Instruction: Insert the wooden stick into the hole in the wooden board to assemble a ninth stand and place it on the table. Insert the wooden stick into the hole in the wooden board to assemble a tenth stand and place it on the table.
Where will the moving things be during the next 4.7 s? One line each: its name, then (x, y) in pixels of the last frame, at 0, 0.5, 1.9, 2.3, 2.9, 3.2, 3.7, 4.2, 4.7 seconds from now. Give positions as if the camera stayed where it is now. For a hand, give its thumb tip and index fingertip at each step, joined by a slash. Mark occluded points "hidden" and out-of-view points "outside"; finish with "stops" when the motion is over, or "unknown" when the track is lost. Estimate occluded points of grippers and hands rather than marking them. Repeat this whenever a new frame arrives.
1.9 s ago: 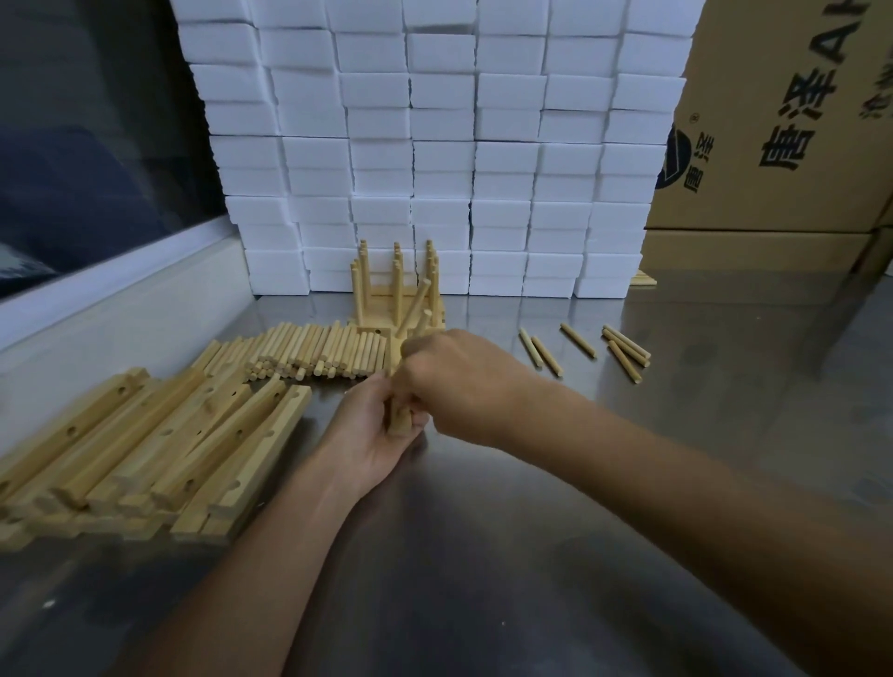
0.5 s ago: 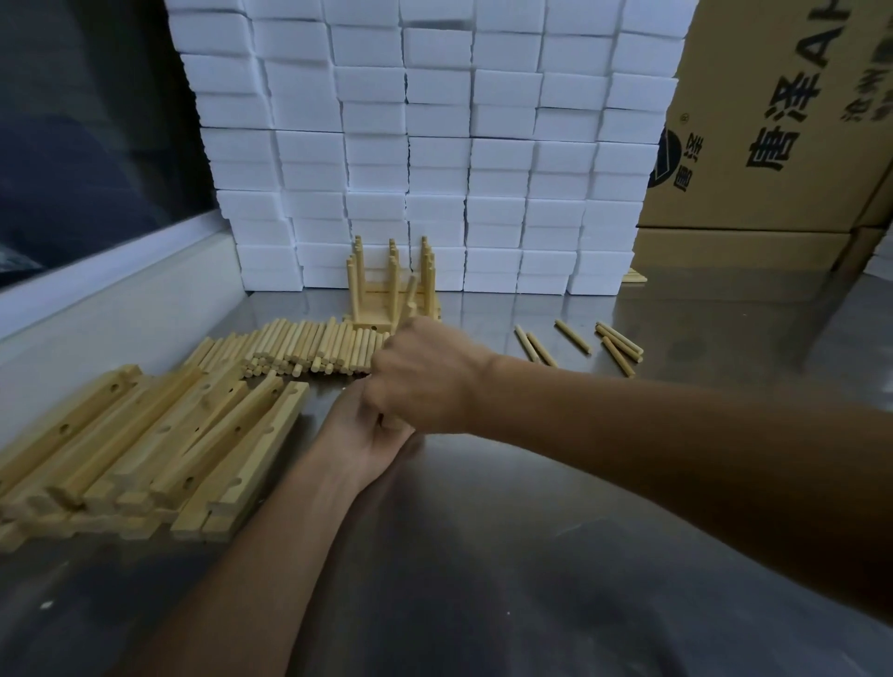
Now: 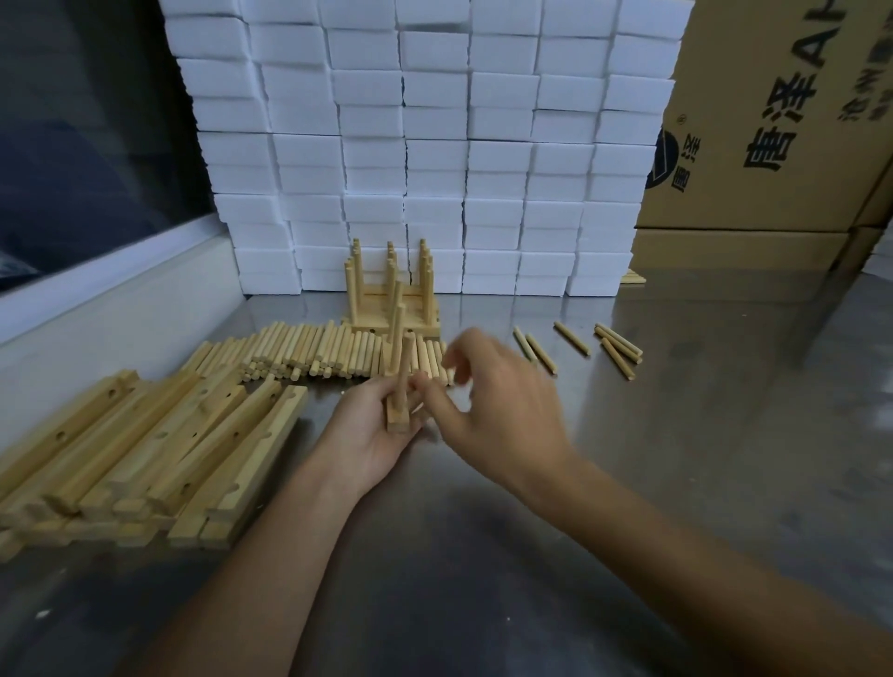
wooden board with two pegs fitted: (396, 387) (406, 372) (473, 298) (466, 292) (477, 296) stops
wooden stick: (405, 370) (436, 357) (509, 273) stops
wooden board with holes: (260, 451) (260, 451) (260, 451) (260, 451) (260, 451) (260, 451) (260, 451) (256, 456) (401, 370)
wooden stick: (525, 346) (525, 346) (525, 346) (525, 346) (525, 346) (525, 346) (515, 357) (520, 370) (517, 351)
left hand: (410, 380)/(430, 377) (417, 367)/(437, 375) (397, 356)/(419, 356) (401, 356)/(422, 355) (408, 360)/(424, 357) (412, 360)/(422, 356) (326, 407)/(285, 372) (325, 394)/(320, 383) (426, 355)/(403, 337)
right hand: (417, 377)/(442, 365) (418, 410)/(424, 427) (519, 305)/(517, 300) (502, 304)/(501, 301) (515, 317)/(517, 317) (503, 355)/(512, 349) (516, 371)/(520, 382) (524, 372)/(524, 376) (531, 361)/(526, 348)

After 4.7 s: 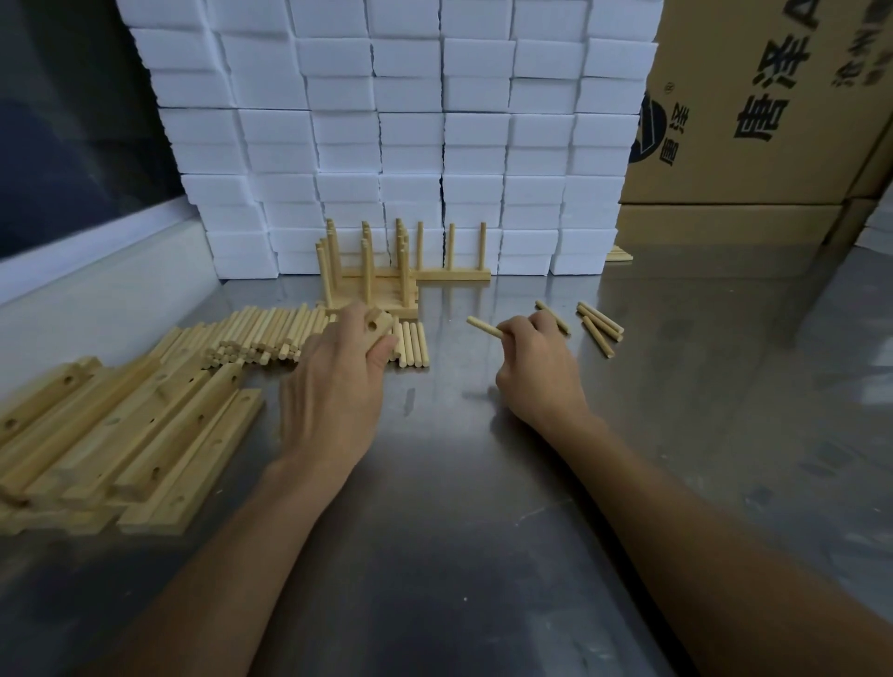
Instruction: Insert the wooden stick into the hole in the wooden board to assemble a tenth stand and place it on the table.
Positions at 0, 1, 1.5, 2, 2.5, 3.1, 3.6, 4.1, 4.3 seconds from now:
wooden board with holes: (356, 349) (334, 353) (363, 350) (337, 341) (370, 345) (400, 364) (398, 365) (405, 369) (406, 365)
wooden stick: (491, 329) (478, 340) (480, 330) (482, 321) (479, 316) (458, 333) (448, 331) stops
left hand: (389, 335)/(367, 316) (330, 317)/(355, 339) (363, 329)/(383, 355) (339, 326)/(354, 348) (369, 321)/(382, 363) (414, 343)/(434, 332) (420, 354)/(428, 318) (427, 357)/(439, 341) (427, 352)/(438, 351)
right hand: (506, 340)/(501, 327) (476, 346)/(475, 342) (489, 328)/(494, 329) (501, 337)/(487, 325) (484, 318)/(501, 359) (451, 331)/(447, 322) (458, 337)/(461, 338) (447, 340)/(460, 367) (448, 339)/(469, 355)

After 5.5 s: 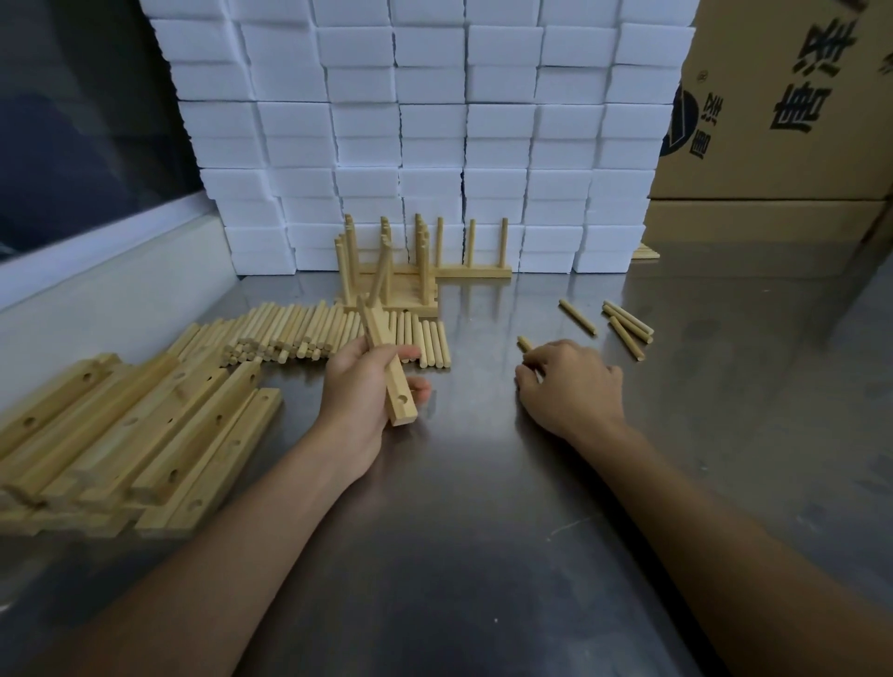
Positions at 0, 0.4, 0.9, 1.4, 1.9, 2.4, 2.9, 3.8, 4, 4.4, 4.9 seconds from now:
wooden board with holes: (388, 363) (392, 355) (407, 345) (410, 346) (420, 344) (426, 338) (431, 342) (402, 346) (386, 345) stops
wooden stick: (380, 275) (407, 267) (431, 262) (442, 269) (474, 283) (497, 301) (502, 305) (445, 280) (404, 269) stops
wooden stick: (530, 352) (524, 347) (499, 338) (467, 326) (463, 356) (446, 346) (446, 355) (442, 326) (410, 307) stops
wooden stick: (444, 343) (444, 343) (444, 343) (444, 343) (444, 343) (444, 343) (444, 343) (444, 343) (444, 343) (442, 342) (459, 331)
left hand: (394, 348)/(408, 341) (396, 343)/(411, 336) (414, 347)/(426, 333) (419, 349)/(432, 338) (426, 355)/(442, 337) (434, 353)/(452, 343) (443, 351)/(455, 360) (398, 347)/(417, 355) (382, 343)/(399, 338) stops
right hand: (524, 358)/(525, 362) (525, 361)/(526, 341) (464, 325)/(484, 360) (481, 321)/(477, 322) (447, 348)/(457, 348) (449, 344)/(464, 359) (456, 350)/(478, 376) (486, 302)/(479, 318) (475, 337)/(472, 356) (447, 336)/(448, 341) (454, 341)/(463, 353)

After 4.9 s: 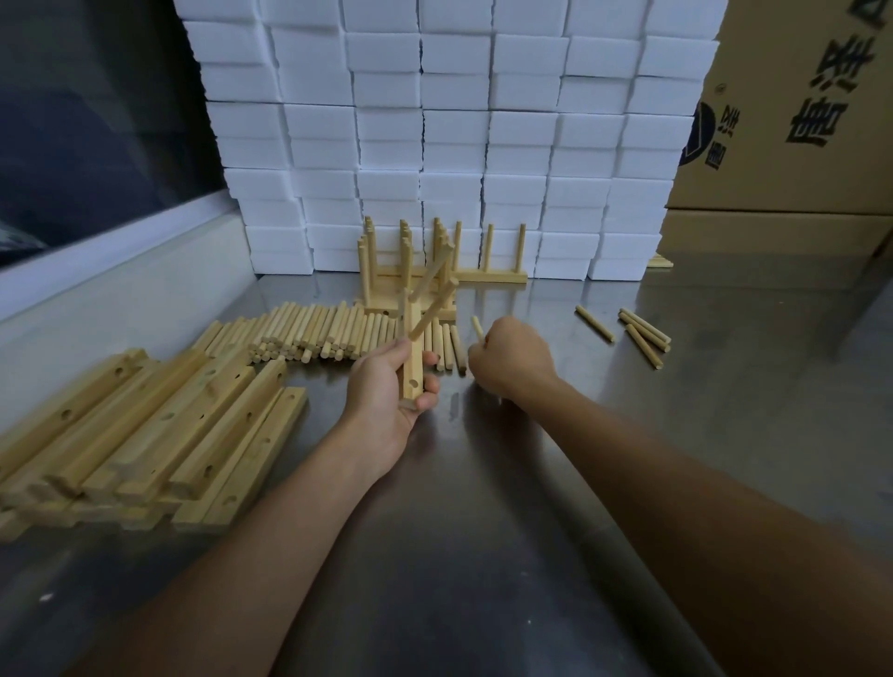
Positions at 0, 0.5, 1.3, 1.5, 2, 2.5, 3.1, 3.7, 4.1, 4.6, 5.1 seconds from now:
wooden board with holes: (412, 349) (415, 354) (417, 354) (416, 354) (420, 353) (419, 352) (427, 350) (425, 340) (424, 338) (414, 355) (493, 321)
wooden stick: (431, 272) (438, 275) (442, 275) (442, 275) (445, 273) (439, 271) (473, 282) (461, 279) (460, 278) (380, 284) (464, 261)
wooden stick: (434, 307) (440, 310) (440, 313) (441, 312) (443, 311) (437, 310) (467, 327) (459, 316) (444, 326) (419, 304) (509, 278)
wooden stick: (480, 335) (553, 335) (535, 344) (560, 358) (514, 369) (462, 380) (448, 388) (456, 358) (461, 340) (467, 318) (562, 294)
left hand: (408, 343)/(426, 339) (419, 357)/(431, 341) (420, 355)/(435, 340) (421, 354)/(434, 339) (412, 341)/(432, 344) (415, 338)/(432, 346) (426, 348)/(445, 330) (426, 354)/(436, 342) (422, 354)/(447, 341) (421, 353)/(443, 348) (406, 330)/(422, 340)
right hand: (474, 345)/(484, 357) (546, 334)/(542, 343) (532, 339)/(532, 333) (568, 323)/(545, 340) (554, 329)/(532, 335) (462, 378)/(444, 358) (435, 385)/(432, 386) (430, 375)/(444, 388) (413, 373)/(426, 382) (443, 342)/(456, 369) (531, 332)/(537, 339)

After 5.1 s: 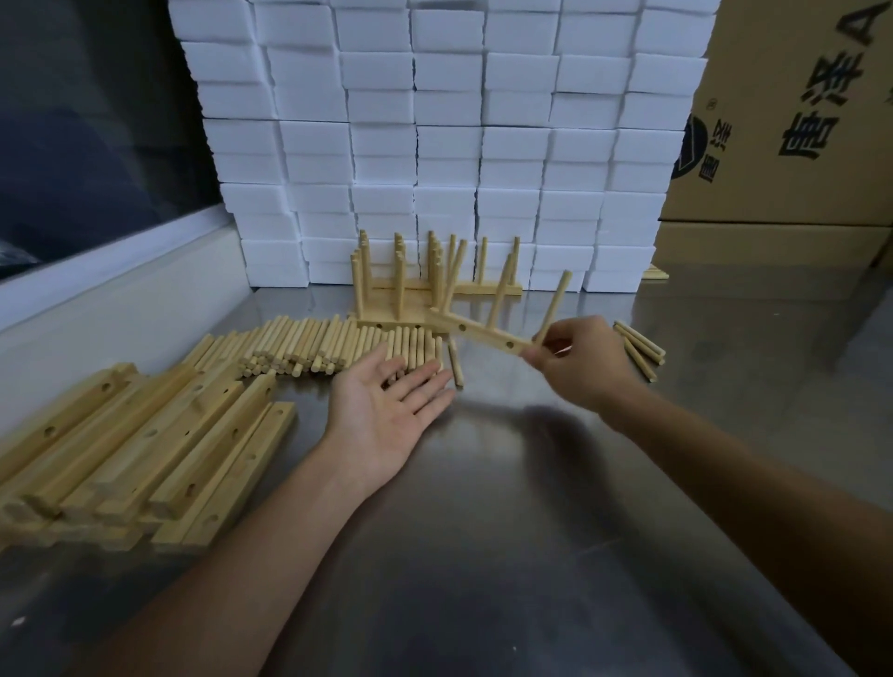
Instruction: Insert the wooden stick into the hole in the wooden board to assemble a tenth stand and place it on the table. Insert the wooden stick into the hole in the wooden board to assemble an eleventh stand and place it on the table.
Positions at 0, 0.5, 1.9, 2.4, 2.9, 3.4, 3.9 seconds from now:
wooden board with holes: (484, 335) (514, 310) (489, 297) stops
wooden stick: (453, 275) (481, 273) (456, 266) stops
wooden stick: (500, 292) (516, 275) (490, 267) stops
wooden stick: (553, 307) (555, 276) (523, 268) stops
wooden board with holes: (241, 472) (241, 472) (241, 472) (241, 472) (276, 455) (316, 442) (387, 365)
left hand: (396, 344)/(413, 353) (370, 340)/(413, 354) (384, 336)/(426, 351) (393, 396)/(360, 390) (409, 395)/(391, 376) (403, 399)/(383, 378) (409, 351)/(393, 320)
right hand: (523, 345)/(529, 352) (544, 309)/(556, 312) (488, 336)/(484, 337) (481, 380)/(473, 380) stops

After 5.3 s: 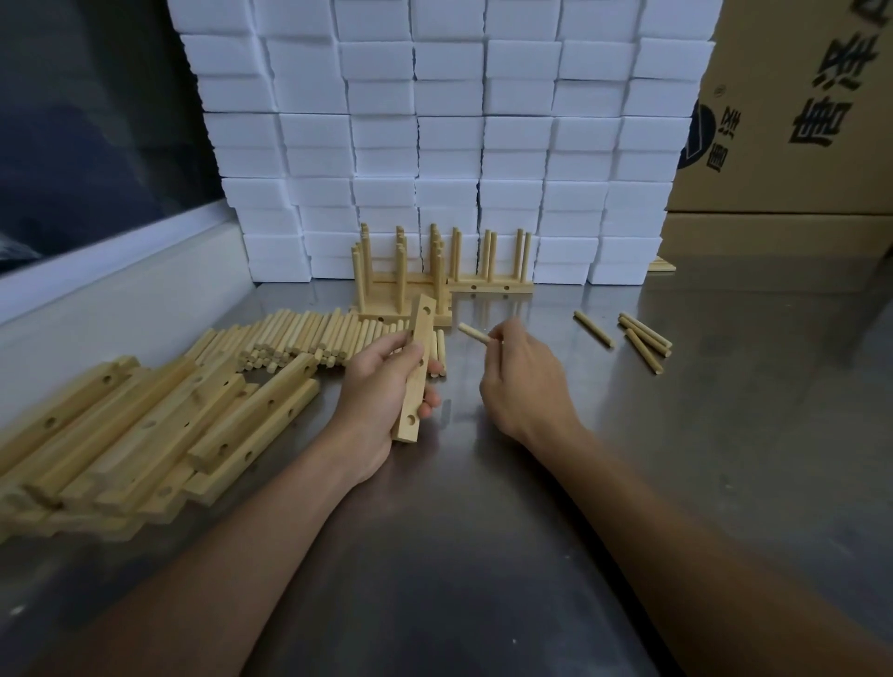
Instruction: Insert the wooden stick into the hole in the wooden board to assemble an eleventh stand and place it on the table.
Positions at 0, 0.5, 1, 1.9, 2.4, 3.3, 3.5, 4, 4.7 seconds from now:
wooden board with holes: (416, 368) (424, 369) (426, 369) (432, 374) (445, 377) (391, 375) (390, 371) stops
wooden stick: (479, 335) (486, 328) (478, 331) (483, 341) (495, 348) (405, 286) (400, 283) (400, 283) (384, 281)
wooden stick: (441, 350) (441, 350) (441, 350) (441, 350) (441, 350) (441, 350) (441, 350) (449, 350) (494, 329)
left hand: (420, 344)/(434, 334) (430, 346)/(440, 329) (443, 356)/(436, 316) (450, 364)/(456, 332) (460, 374)/(458, 332) (398, 340)/(409, 341) (395, 338)/(407, 341) (396, 339)/(408, 347) (401, 353)/(411, 346)
right hand: (484, 343)/(487, 349) (476, 321)/(490, 346) (484, 335)/(483, 331) (488, 340)/(493, 368) (508, 340)/(499, 375) (454, 383)/(454, 374) (445, 384)/(450, 382) (442, 355)/(460, 365) (507, 315)/(513, 331)

